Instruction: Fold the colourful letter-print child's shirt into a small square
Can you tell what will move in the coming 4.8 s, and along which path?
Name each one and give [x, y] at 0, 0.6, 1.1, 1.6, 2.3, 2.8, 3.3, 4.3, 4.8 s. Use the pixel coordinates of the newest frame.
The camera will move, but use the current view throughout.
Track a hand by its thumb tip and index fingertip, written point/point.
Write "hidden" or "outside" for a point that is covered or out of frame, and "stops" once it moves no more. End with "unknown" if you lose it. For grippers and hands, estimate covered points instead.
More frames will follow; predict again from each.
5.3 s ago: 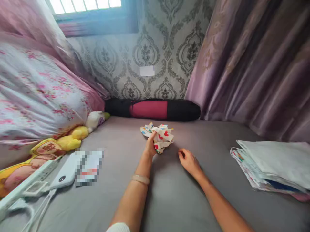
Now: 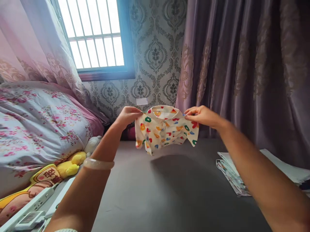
colourful letter-print child's shirt: [166, 129] [166, 140] [165, 136] [166, 136] [165, 139] [157, 184] [165, 185] [166, 180] [165, 177]
right hand: [186, 117]/[186, 118] [185, 119]/[185, 121] [187, 120]/[184, 121] [184, 112]/[183, 113] [195, 112]/[191, 109] [194, 113]/[188, 111] [180, 139]/[179, 139] [177, 145]/[176, 147] [175, 146]/[174, 147]

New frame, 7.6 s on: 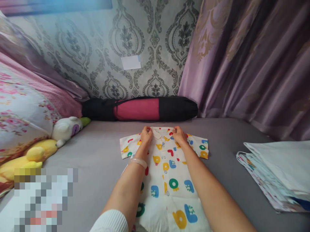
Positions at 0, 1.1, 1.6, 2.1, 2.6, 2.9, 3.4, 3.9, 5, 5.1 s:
colourful letter-print child's shirt: [165, 171] [166, 185] [166, 185] [166, 185] [166, 185] [166, 185] [165, 180] [166, 181] [165, 175] [165, 175]
left hand: [151, 130]/[151, 129] [152, 161]/[151, 149] [150, 222]/[158, 197] outside [129, 171]/[132, 170] [115, 163]/[114, 166] [126, 152]/[124, 152] [124, 148]/[121, 144] [176, 221]/[172, 187] [177, 215]/[173, 189]
right hand: [174, 130]/[174, 129] [179, 152]/[177, 143] [187, 196]/[180, 175] outside outside [217, 195]/[210, 192] [215, 196]/[214, 194] [214, 198]/[214, 197] [199, 217]/[192, 191] [200, 214]/[192, 191]

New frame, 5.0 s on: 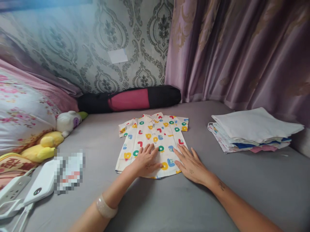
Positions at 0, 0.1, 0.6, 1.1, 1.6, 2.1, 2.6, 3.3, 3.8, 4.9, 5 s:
colourful letter-print child's shirt: [154, 142] [154, 142] [152, 143] [152, 143] [152, 143] [150, 143] [151, 145] [149, 145] [148, 146] [150, 148] [150, 148]
left hand: [162, 165]/[160, 149] [162, 162]/[160, 150] [173, 146]/[174, 142] [186, 133]/[185, 130] [192, 129]/[188, 126] [185, 125]/[186, 125] [172, 119]/[172, 117] [161, 124]/[157, 118] [158, 124]/[153, 120] [156, 127]/[154, 117] [156, 127]/[154, 117]
right hand: [177, 162]/[173, 150] [177, 160]/[174, 149] [190, 151]/[192, 155] [190, 154]/[193, 156] [190, 154]/[192, 157] [189, 153]/[188, 150] [187, 156]/[185, 145] [182, 161]/[177, 149] [176, 145]/[172, 142] [165, 121]/[165, 118] [165, 121]/[165, 117]

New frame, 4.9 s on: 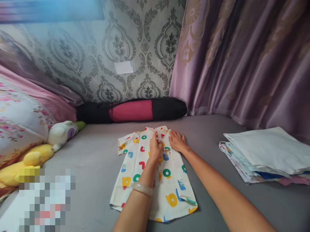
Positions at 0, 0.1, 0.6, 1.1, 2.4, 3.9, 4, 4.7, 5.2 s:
left hand: [160, 143]/[158, 131] [160, 144]/[157, 131] [161, 144]/[164, 136] [162, 145]/[167, 141] [154, 143]/[155, 140] [145, 176]/[142, 163] stops
right hand: [170, 137]/[170, 132] [170, 137]/[170, 132] [172, 136]/[170, 131] [174, 135]/[171, 131] [160, 138]/[165, 133] [157, 136]/[161, 131] [157, 136]/[162, 131] [158, 133]/[162, 128] [161, 139]/[164, 133]

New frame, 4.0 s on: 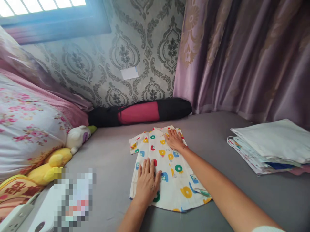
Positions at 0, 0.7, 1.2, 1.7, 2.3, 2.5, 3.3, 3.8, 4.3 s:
left hand: [159, 172]/[154, 161] [159, 172]/[154, 161] [159, 172]/[153, 161] [159, 173]/[153, 161] [159, 173]/[153, 161] [159, 173]/[153, 162] [159, 173]/[153, 161] [159, 173]/[153, 162] [148, 168]/[148, 162]
right hand: [166, 136]/[169, 131] [166, 133]/[170, 128] [170, 138]/[172, 133] [171, 143]/[172, 136] [177, 170]/[175, 157] [177, 169]/[175, 158] [158, 141]/[161, 134] [153, 137]/[155, 132] [153, 137]/[156, 132]

